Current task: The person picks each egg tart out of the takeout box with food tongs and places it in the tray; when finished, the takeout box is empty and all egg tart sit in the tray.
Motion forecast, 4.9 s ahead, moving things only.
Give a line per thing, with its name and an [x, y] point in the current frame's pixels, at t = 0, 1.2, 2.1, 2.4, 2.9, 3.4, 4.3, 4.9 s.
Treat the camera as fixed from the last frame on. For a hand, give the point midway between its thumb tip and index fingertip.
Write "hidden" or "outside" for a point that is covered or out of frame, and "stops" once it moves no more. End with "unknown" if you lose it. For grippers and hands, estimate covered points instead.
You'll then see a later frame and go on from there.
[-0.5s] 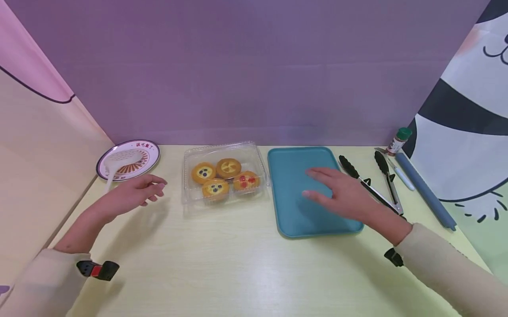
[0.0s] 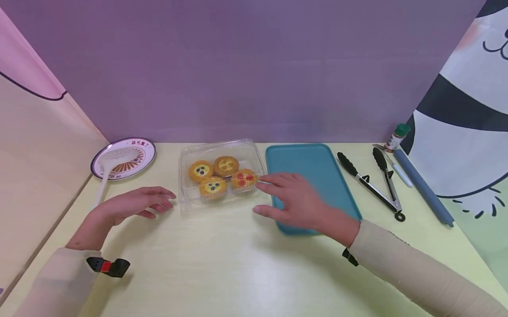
left hand: [167, 197] [175, 200] stops
right hand: [250, 198] [194, 207] [190, 200] [190, 200] [190, 199] [189, 197] [189, 191] [188, 185]

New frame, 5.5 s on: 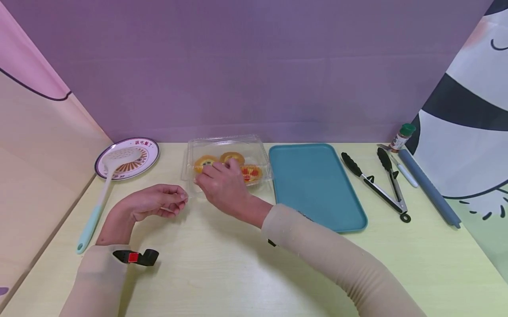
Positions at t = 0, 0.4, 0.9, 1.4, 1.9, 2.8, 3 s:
right hand: [192, 178] [191, 175] [192, 167] [195, 151] [187, 137] [187, 123] [192, 117]

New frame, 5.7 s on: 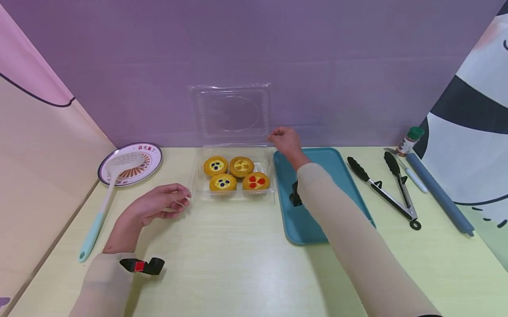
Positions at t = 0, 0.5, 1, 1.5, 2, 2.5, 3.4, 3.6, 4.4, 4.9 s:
black-tipped metal food tongs: [388, 187] [388, 187] [388, 187] [388, 187] [388, 187] [389, 186] [389, 186] [388, 186] [384, 176] [375, 154]
right hand: [262, 139] [266, 138] [292, 155] [352, 163] [384, 177] [382, 181] [379, 182] [378, 182] [375, 171] [361, 151]

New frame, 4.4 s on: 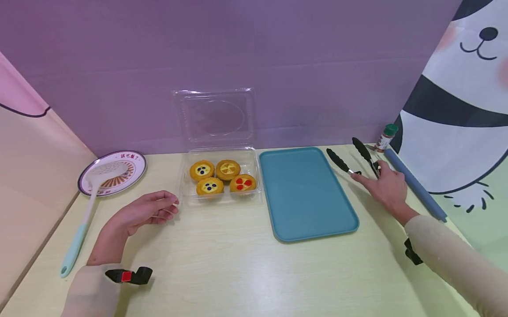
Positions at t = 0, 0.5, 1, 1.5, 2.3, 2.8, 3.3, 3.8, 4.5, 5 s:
black-tipped metal food tongs: [364, 172] [353, 151] [329, 145] [299, 151] [283, 157] [274, 159] [261, 165] [244, 167] [234, 170] [231, 168]
right hand: [355, 167] [341, 149] [320, 144] [292, 150] [277, 155] [266, 156] [254, 162] [235, 164] [221, 166] [218, 165]

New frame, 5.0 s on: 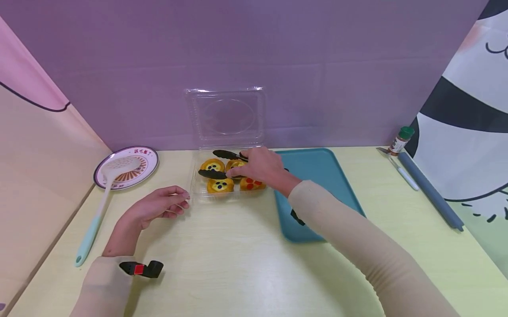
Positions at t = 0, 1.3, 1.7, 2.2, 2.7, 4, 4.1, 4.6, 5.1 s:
black-tipped metal food tongs: [241, 167] [240, 169] [239, 169] [239, 168] [240, 169] [240, 167] [240, 167] [241, 163] [245, 158]
egg tart with blueberries: [213, 169] [213, 169] [213, 169] [213, 169] [212, 169] [212, 167] [212, 166] [210, 161] [214, 156]
right hand: [228, 163] [224, 166] [223, 166] [223, 165] [226, 174] [225, 163] [225, 163] [226, 160] [232, 154]

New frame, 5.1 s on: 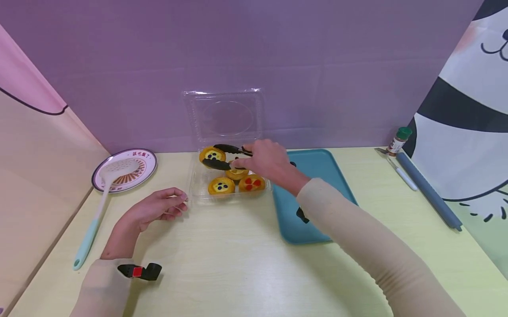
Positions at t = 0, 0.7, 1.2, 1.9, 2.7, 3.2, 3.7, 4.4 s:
black-tipped metal food tongs: [244, 159] [266, 149] [299, 146] [317, 159] [315, 165] [313, 166] stops
egg tart with blueberries: [213, 158] [232, 143] [266, 138] [286, 152] [286, 160] [284, 162] stops
right hand: [230, 156] [254, 146] [288, 149] [308, 156] [306, 162] [302, 163] stops

